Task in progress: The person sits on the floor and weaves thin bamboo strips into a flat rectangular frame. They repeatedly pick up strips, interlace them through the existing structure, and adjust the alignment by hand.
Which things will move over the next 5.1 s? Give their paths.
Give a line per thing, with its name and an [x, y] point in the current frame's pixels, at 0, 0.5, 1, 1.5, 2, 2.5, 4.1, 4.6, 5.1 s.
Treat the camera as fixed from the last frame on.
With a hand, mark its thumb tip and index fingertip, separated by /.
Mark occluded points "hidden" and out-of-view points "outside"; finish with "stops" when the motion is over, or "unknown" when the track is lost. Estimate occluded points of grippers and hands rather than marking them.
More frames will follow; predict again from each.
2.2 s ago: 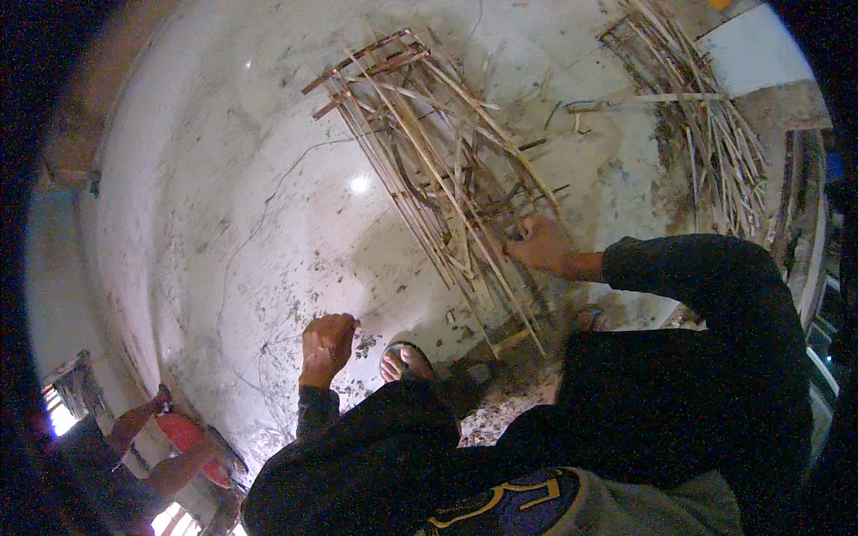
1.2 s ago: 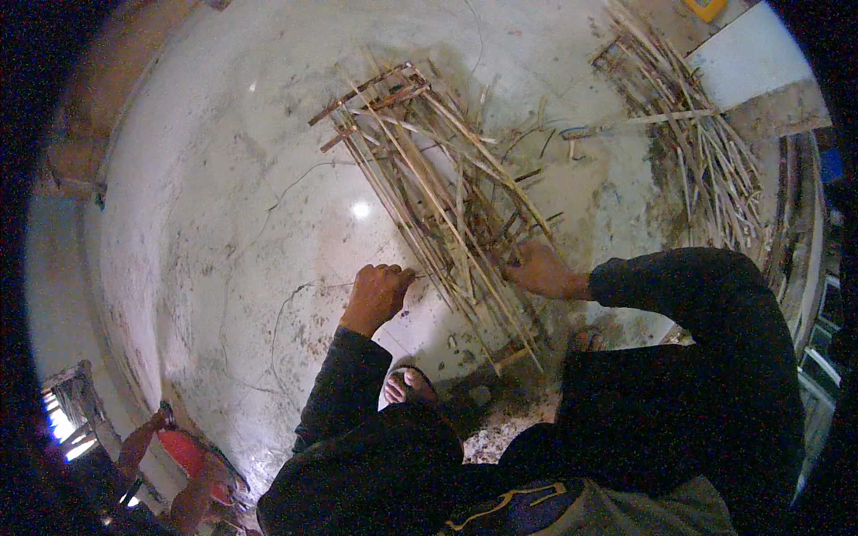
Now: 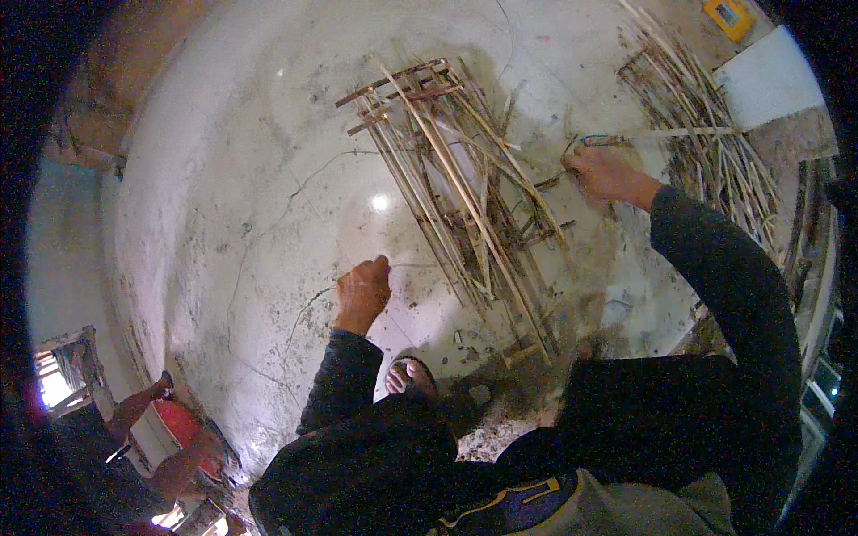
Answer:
left hand: [386, 270]/[380, 270] [386, 275]/[380, 276] [385, 288]/[382, 286] [384, 279]/[383, 274] [392, 280]/[390, 276] [390, 278]/[384, 280] [395, 273]/[392, 264] [356, 298]/[327, 277] [299, 334]/[299, 327]
right hand: [578, 175]/[572, 165] [593, 176]/[591, 170] [583, 175]/[585, 171] [590, 173]/[593, 170] [600, 176]/[602, 172] [599, 180]/[601, 171] [582, 196]/[574, 182] [577, 197]/[571, 186] [578, 198]/[568, 186]

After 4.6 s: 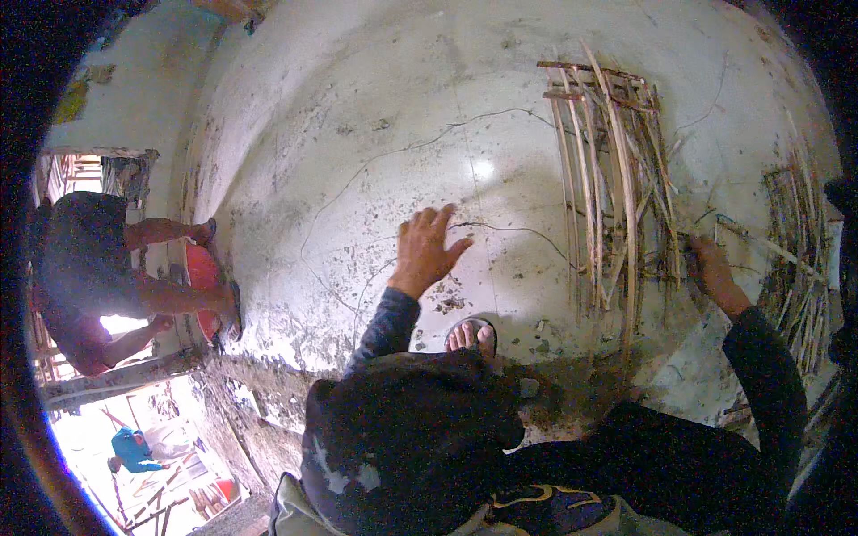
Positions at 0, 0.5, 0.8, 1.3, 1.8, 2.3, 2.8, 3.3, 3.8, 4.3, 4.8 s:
thin dark wire with a twisted section: [530, 232] [539, 245] [559, 253] [570, 252] [581, 252] [561, 257] [560, 247] stops
long thin dark wire: [516, 110] [516, 110] [516, 110] [516, 110] [516, 110] [516, 110] [520, 120] [525, 136] [530, 151] [529, 157] [522, 144]
left hand: [465, 241]/[449, 208] [410, 245]/[412, 239] [440, 274]/[447, 267] [484, 285]/[489, 277] [526, 283]/[532, 275] [493, 266]/[497, 255] [461, 144]/[461, 130] [460, 163]/[460, 165] [465, 167]/[481, 160] [464, 176]/[481, 171] [459, 164]/[477, 136]
right hand: [691, 260]/[689, 248] [692, 261]/[688, 247] [703, 250]/[702, 248] [737, 252]/[741, 251] [770, 264]/[776, 265] [769, 260]/[768, 247] [676, 114]/[673, 121] [691, 105]/[685, 122] [691, 98]/[693, 111] [692, 89]/[688, 99] [679, 113]/[683, 118]

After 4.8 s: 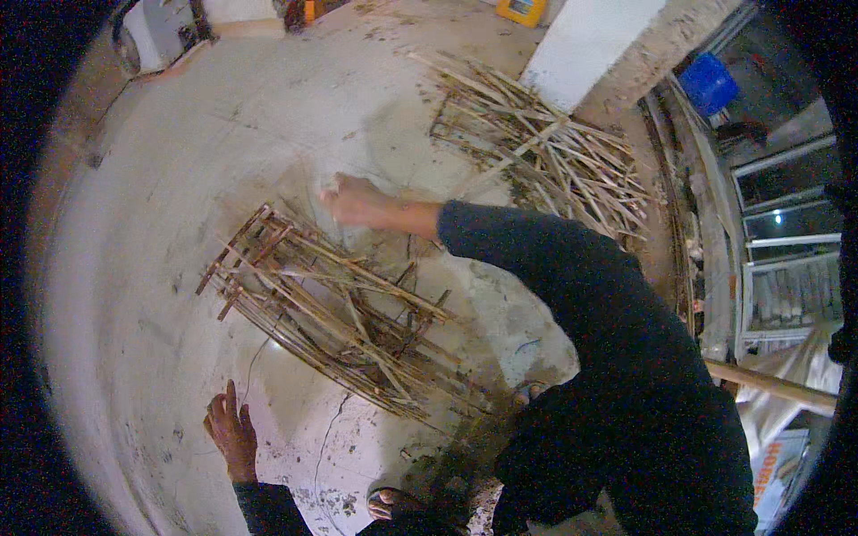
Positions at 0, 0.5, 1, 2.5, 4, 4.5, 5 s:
small handful of bamboo strips: hidden [585, 212] [568, 223] [320, 283] [350, 302] [362, 309] hidden
few pale bamboo strips: hidden hidden hidden hidden hidden [591, 155] [575, 222]
left hand: [242, 410]/[228, 381] [245, 493]/[240, 467] [325, 474]/[329, 453] [273, 359]/[299, 364] [349, 346]/[346, 307] [351, 363]/[341, 313] [347, 349]/[353, 305]
right hand: [321, 196]/[333, 189] [581, 205]/[583, 166] [571, 231]/[577, 197] [283, 283]/[292, 276] [298, 278]/[295, 266] [586, 173]/[589, 164] [580, 225]/[577, 231]

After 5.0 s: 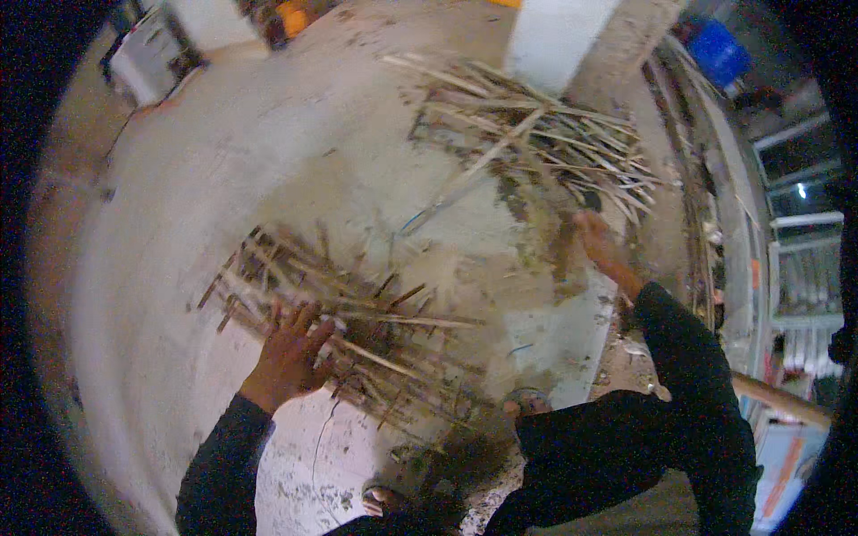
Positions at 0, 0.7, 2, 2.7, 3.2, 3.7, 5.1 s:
long flat strip with a shiny tip: [476, 166] [476, 166] [476, 166] [499, 99] hidden hidden hidden
few pale bamboo strips: [570, 214] [312, 325] [313, 356] hidden hidden hidden hidden
bunch of flat bamboo slats: hidden hidden hidden hidden [551, 114] [555, 114] [580, 129]
left hand: [331, 361]/[333, 320] [351, 398]/[344, 365] [300, 358]/[294, 322] [300, 368]/[289, 331] [301, 370]/[291, 332] [316, 354]/[307, 316] [312, 363]/[302, 323]
right hand: [575, 218]/[574, 223] [310, 316]/[310, 304] [560, 131]/[557, 104] [542, 140]/[542, 129] [581, 137]/[582, 109] [602, 134]/[594, 117] [601, 150]/[601, 143]

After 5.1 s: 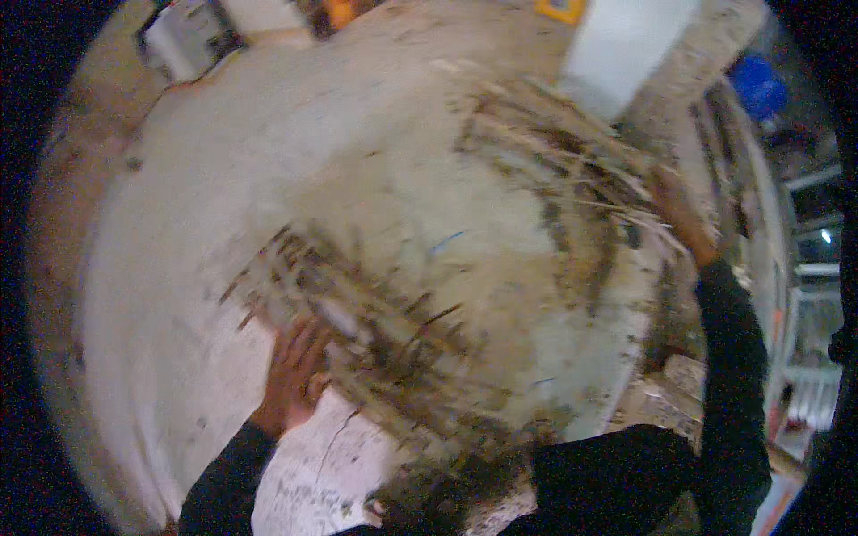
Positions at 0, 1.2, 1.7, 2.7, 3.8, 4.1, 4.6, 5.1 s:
bunch of flat bamboo slats: [630, 161] [360, 330] [368, 328] [368, 328] [368, 328] [368, 328] hidden hidden
large bunch of bent bamboo strips: hidden [628, 194] [625, 176] [624, 171] [517, 190] [481, 81] [317, 264] [319, 311]
left hand: [332, 372]/[326, 330] [358, 306]/[358, 277] [359, 319]/[358, 286] [359, 330]/[354, 300] [372, 337]/[368, 296] [378, 332]/[371, 293] [371, 336]/[368, 302] [357, 378]/[355, 342]
right hand: [649, 186]/[649, 178] [367, 341]/[370, 328] [627, 199]/[637, 178] [627, 195]/[639, 182] [545, 204]/[567, 201] [511, 103]/[559, 125] [306, 228]/[346, 240] [304, 281]/[321, 296]

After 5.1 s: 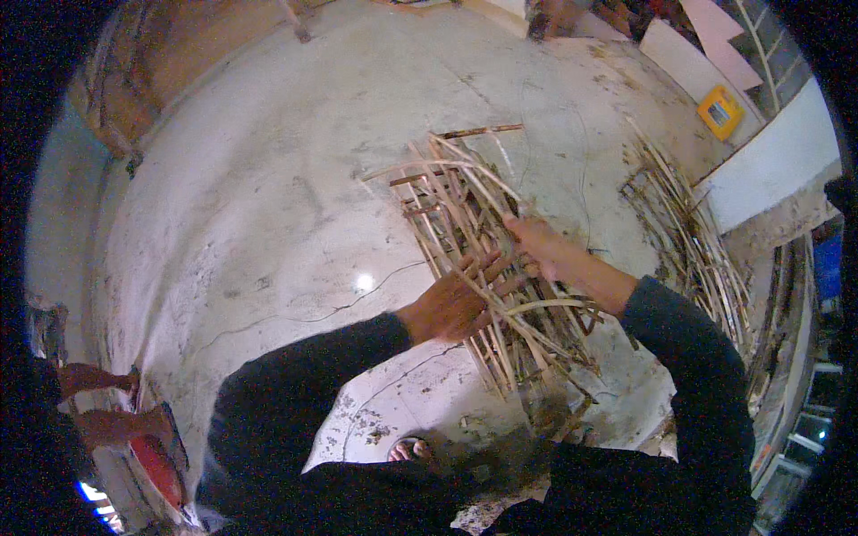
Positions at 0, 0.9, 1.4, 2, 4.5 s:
large bunch of bent bamboo strips: [507, 241] [499, 260] [499, 267] [479, 253] [479, 253]
left hand: [498, 313]/[512, 283] [498, 263]/[508, 232] [489, 262]/[505, 243] [486, 272]/[513, 232] [527, 271]/[537, 248]
right hand: [503, 212]/[499, 233] [499, 242]/[495, 250] [524, 262]/[528, 248] [656, 266]/[660, 253] [600, 317]/[599, 300]

